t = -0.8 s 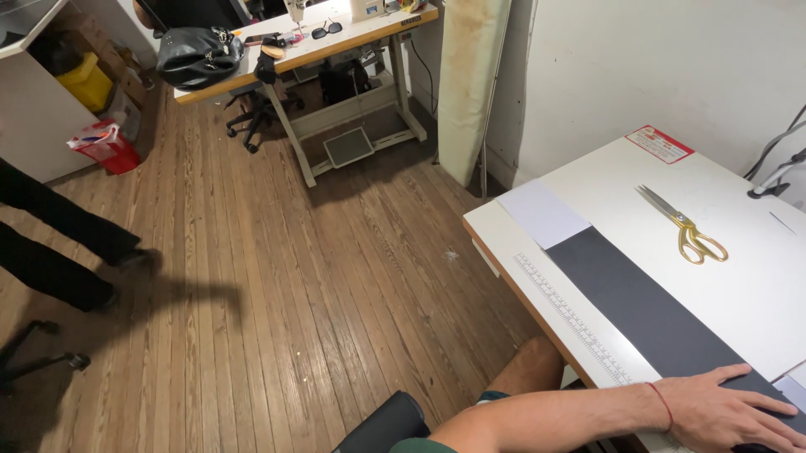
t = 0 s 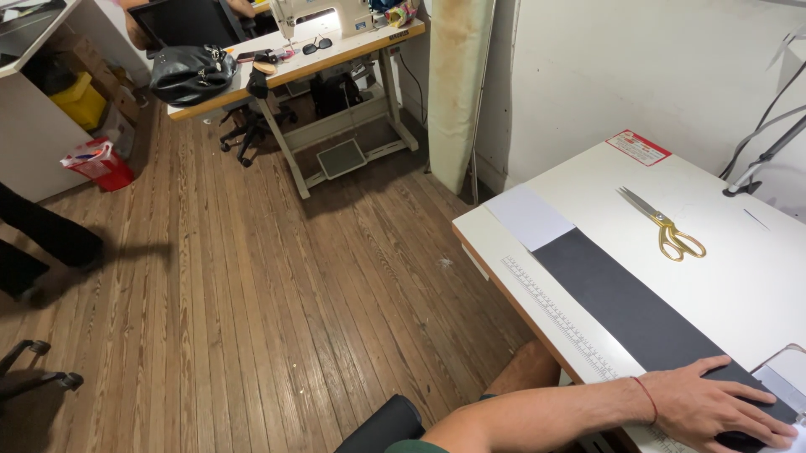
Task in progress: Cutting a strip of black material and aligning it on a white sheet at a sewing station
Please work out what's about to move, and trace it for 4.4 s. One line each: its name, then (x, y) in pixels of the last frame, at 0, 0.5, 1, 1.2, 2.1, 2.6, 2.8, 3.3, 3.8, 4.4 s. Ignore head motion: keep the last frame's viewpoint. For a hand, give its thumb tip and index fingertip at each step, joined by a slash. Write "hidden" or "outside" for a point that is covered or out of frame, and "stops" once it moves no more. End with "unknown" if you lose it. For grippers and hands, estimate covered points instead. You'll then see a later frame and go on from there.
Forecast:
black and white fabric strip: (655, 325) (657, 331) (682, 351) (682, 351) (688, 346) (691, 348) (691, 351) (690, 354) (688, 350) (688, 347)
left hand: outside/(793, 442) (741, 451)/(765, 427) outside/(800, 447) outside/(801, 445) outside/(804, 440) outside outside outside outside outside/(800, 443)

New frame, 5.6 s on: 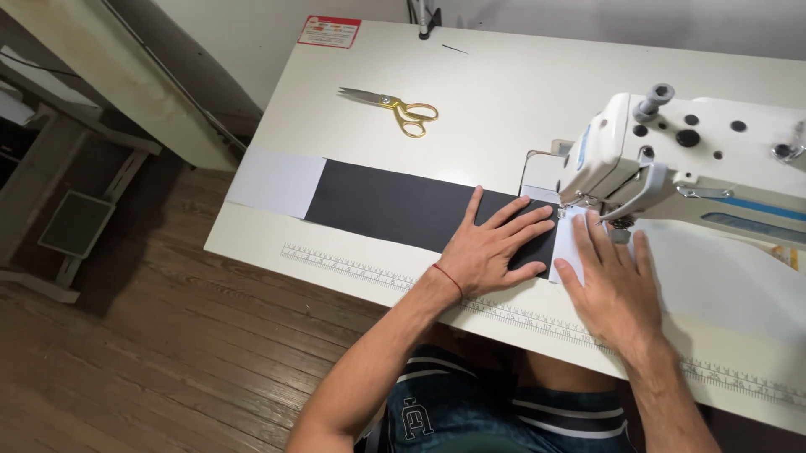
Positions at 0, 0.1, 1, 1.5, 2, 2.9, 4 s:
black and white fabric strip: (456, 219) (454, 218) (465, 206) (466, 197) (468, 188) (468, 170) (468, 155)
left hand: (544, 267)/(554, 220) (543, 268)/(553, 219) (545, 258)/(552, 217) (546, 249)/(550, 209) (547, 238)/(550, 198) (551, 220)/(566, 180) (552, 204)/(564, 166)
right hand: (558, 267)/(577, 219) (558, 274)/(563, 228) (561, 280)/(549, 250) (562, 285)/(548, 257) (564, 271)/(550, 244) (570, 259)/(559, 229) (680, 281)/(679, 266)

